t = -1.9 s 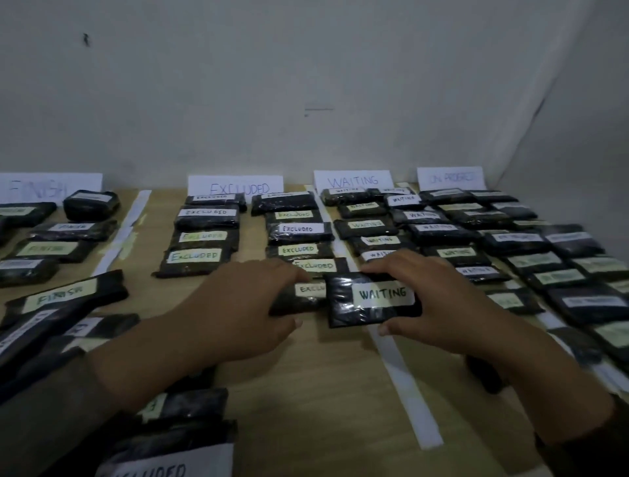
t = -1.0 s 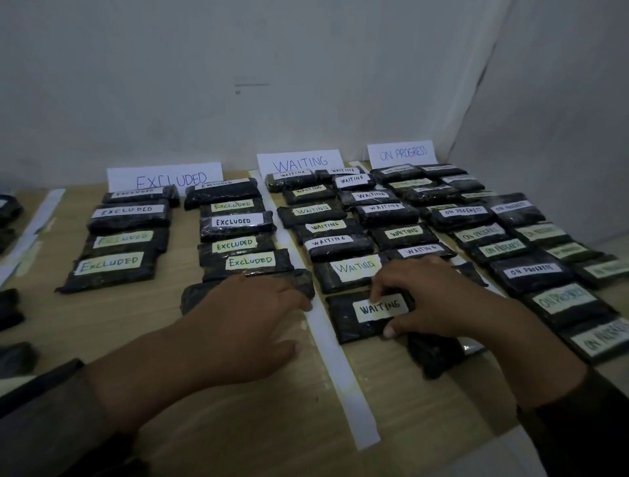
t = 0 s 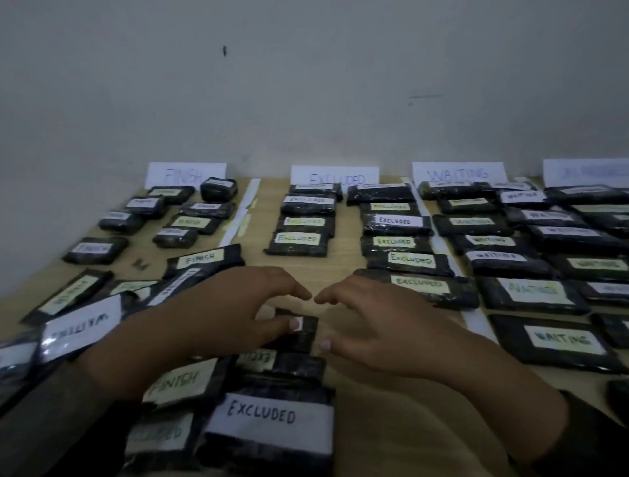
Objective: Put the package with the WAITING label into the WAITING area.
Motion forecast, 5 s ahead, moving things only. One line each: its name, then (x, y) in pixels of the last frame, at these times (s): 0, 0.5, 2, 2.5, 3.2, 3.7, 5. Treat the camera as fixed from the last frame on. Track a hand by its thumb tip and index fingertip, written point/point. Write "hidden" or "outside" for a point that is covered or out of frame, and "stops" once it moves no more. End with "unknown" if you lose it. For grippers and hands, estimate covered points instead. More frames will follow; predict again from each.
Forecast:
small glossy black package with yellow WAITING label: (293, 331) (279, 332) (436, 322) (565, 389) outside (600, 451) outside
left hand: (305, 320)/(318, 293) (241, 320)/(260, 292) (393, 289)/(410, 268) (500, 377)/(516, 328) (514, 414)/(525, 377) (520, 407)/(519, 371) (501, 402)/(497, 376)
right hand: (315, 339)/(304, 293) (285, 343)/(294, 310) (445, 362)/(435, 290) (577, 427)/(565, 363) outside/(621, 429) outside/(611, 412) outside

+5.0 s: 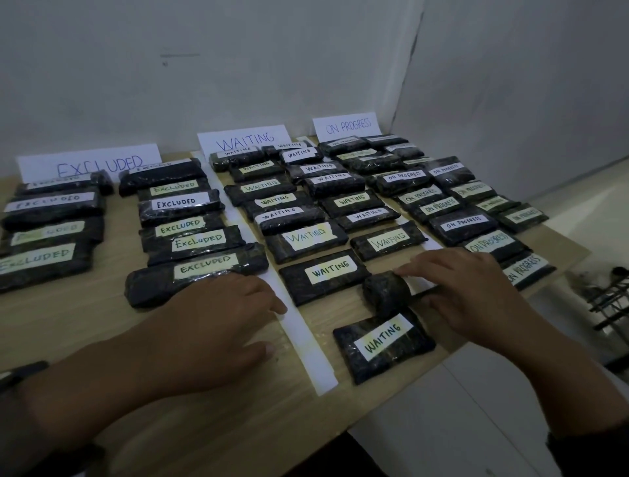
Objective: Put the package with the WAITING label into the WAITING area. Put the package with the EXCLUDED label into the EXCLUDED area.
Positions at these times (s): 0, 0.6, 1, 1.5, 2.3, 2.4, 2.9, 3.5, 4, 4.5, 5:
small glossy black package with yellow WAITING label: (384, 341) (362, 361) (369, 372) (404, 238) (397, 252) (394, 251) (396, 252) (388, 249) (388, 249) hidden hidden
long rounded black package with WAITING label: (408, 287) (426, 278) (426, 278) (426, 278) (426, 278) (426, 278) (426, 278) (401, 289) (357, 323) hidden hidden
left hand: (277, 353)/(282, 326) (301, 359)/(312, 322) (307, 338)/(325, 297) (310, 327)/(327, 288) (314, 326)/(331, 289) (313, 325)/(330, 289) (318, 322)/(329, 284) (282, 329)/(299, 288) (152, 347)/(172, 291) outside outside
right hand: (423, 308)/(399, 270) (369, 397)/(357, 350) (365, 413)/(353, 353) (397, 263)/(381, 214) (395, 274)/(375, 240) (393, 272)/(374, 237) (398, 273)/(379, 240) (399, 323)/(370, 290) (233, 320)/(210, 284) outside outside/(14, 423)

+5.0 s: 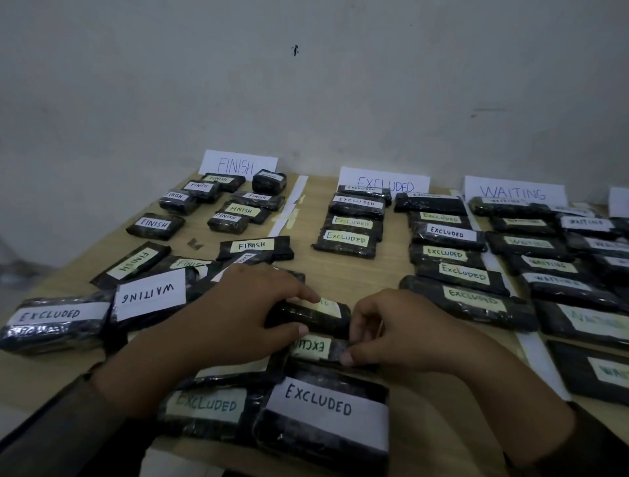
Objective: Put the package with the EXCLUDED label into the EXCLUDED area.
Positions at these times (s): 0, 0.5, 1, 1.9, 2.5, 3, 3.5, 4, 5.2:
long thin black package with yellow EXCLUDED label: (329, 351) (311, 275) (334, 233) (342, 251) stops
black package with faded yellow EXCLUDED label: (314, 313) (327, 313) (327, 313) (327, 313) (324, 302) (341, 262) (332, 268) (342, 272) (342, 272)
small black package with white EXCLUDED label: (234, 266) hidden hidden hidden hidden hidden hidden (238, 264) (202, 264)
left hand: (314, 328)/(328, 295) (322, 268)/(310, 208) (308, 247)/(270, 191) (307, 270)/(314, 239) (310, 313)/(319, 263) (307, 275)/(312, 230) (298, 272)/(301, 242) (236, 272)/(245, 241) (213, 281)/(205, 254)
right hand: (337, 362)/(350, 343) (317, 265)/(334, 215) (346, 254)/(345, 227) (348, 258)/(342, 235) (331, 329)/(311, 281) (348, 281)/(343, 241) (335, 280)/(334, 243) (255, 319)/(268, 272) (230, 285)/(242, 260)

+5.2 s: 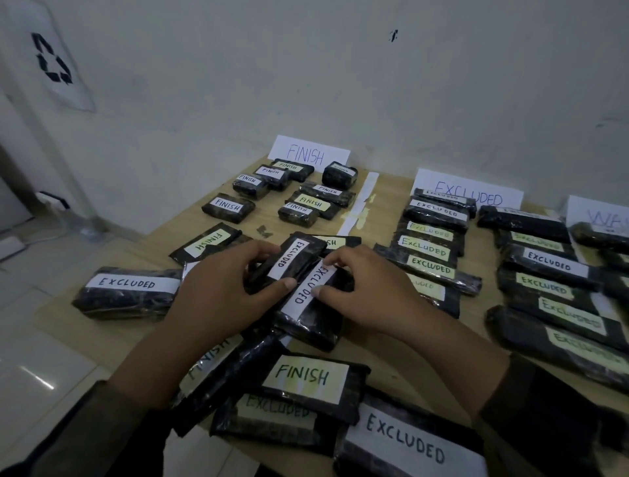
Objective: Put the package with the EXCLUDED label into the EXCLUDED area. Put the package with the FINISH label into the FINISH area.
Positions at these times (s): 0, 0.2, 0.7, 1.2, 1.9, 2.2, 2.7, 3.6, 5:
small black package with white EXCLUDED label: (288, 261) (290, 259) (296, 256) (306, 238) (469, 281) (584, 354) (622, 403) hidden (593, 392)
flat black package with large yellow FINISH label: (308, 382) (308, 382) (308, 382) (308, 382) (308, 382) (308, 382) (308, 382) (308, 382) (326, 344)
left hand: (294, 280)/(287, 248) (299, 278)/(292, 247) (277, 237)/(281, 232) (293, 219)/(275, 175) (388, 247)/(393, 229) (469, 325)/(485, 279) (506, 381)/(525, 341) (399, 302)/(410, 273) (317, 321)/(335, 306)
right hand: (308, 285)/(319, 259) (288, 271)/(316, 251) (283, 271)/(297, 231) (319, 259)/(318, 195) (443, 301)/(426, 234) (544, 369)/(519, 299) (575, 416)/(553, 352) (441, 368)/(425, 326) (344, 362)/(349, 319)

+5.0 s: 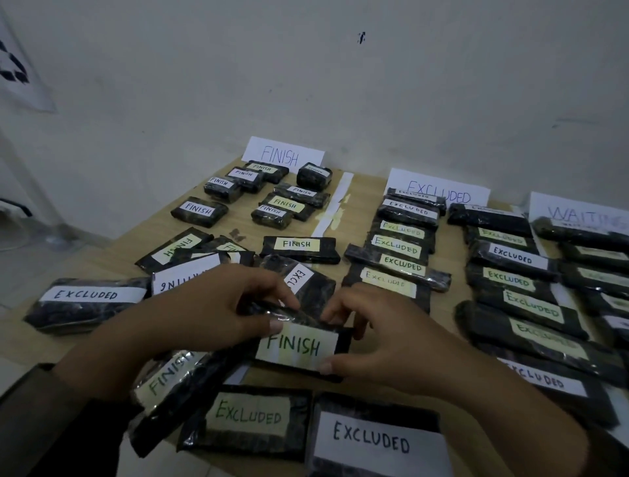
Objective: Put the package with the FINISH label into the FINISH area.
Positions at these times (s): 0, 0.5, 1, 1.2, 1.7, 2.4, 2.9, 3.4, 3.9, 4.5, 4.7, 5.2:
flat black package with large yellow FINISH label: (297, 347) (286, 361) (286, 373) stops
small glossy black package with yellow FINISH label: (216, 258) (216, 258) (225, 249) (228, 247) (231, 250) (203, 224) (208, 197) (241, 219) (240, 222) hidden hidden hidden
slim black package with yellow FINISH label: (175, 250) (175, 250) (175, 250) (175, 250) (175, 250) (175, 250) (175, 250) (175, 250) (175, 250) (174, 242) (173, 244) (167, 225)
black package with large white WAITING label: (185, 275) (185, 275) (213, 270) (207, 280) (201, 287) (187, 290) stops
left hand: (286, 324)/(303, 309) (277, 344)/(288, 321) (229, 265)/(236, 257) (202, 260)/(213, 249) (199, 256)/(209, 243) (185, 215)/(176, 192) (177, 199)/(164, 179) (206, 231)/(208, 208) (182, 223)/(193, 210) (160, 241)/(165, 222) (160, 235)/(163, 215) (156, 226)/(157, 202)
right hand: (312, 365)/(317, 321) (257, 276)/(275, 236) (245, 236)/(254, 234) (244, 238)/(242, 240) (228, 264)/(251, 255) (209, 227)/(211, 208) (221, 222)/(212, 178) (246, 240)/(255, 217) (242, 234)/(247, 218) (199, 242)/(176, 232) (193, 230)/(176, 225) (178, 211)/(162, 200)

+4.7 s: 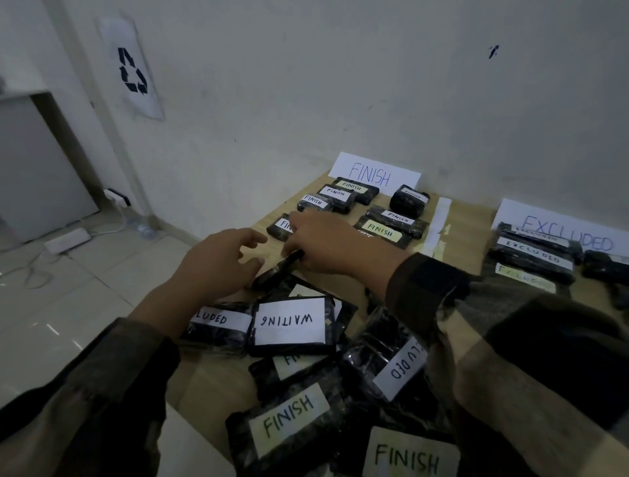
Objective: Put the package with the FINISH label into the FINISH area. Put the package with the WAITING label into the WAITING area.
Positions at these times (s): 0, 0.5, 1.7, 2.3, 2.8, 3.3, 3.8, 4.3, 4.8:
slim black package with yellow FINISH label: (278, 269) (278, 251) (266, 241) (271, 248) stops
black package with large white WAITING label: (292, 324) (292, 324) (292, 324) (292, 324) (292, 324) (308, 313) (386, 255) outside outside
left hand: (263, 256)/(266, 235) (262, 248)/(263, 222) (233, 253)/(231, 228) (253, 261)/(255, 242) (285, 282)/(291, 270) (326, 297)/(324, 269) (369, 251)/(371, 253) (523, 322)/(531, 266) outside
right hand: (293, 253)/(276, 246) (286, 236)/(271, 221) (265, 250)/(272, 229) (280, 249)/(283, 239) (303, 293)/(318, 285) (328, 327)/(318, 269) (373, 305)/(401, 215) outside outside

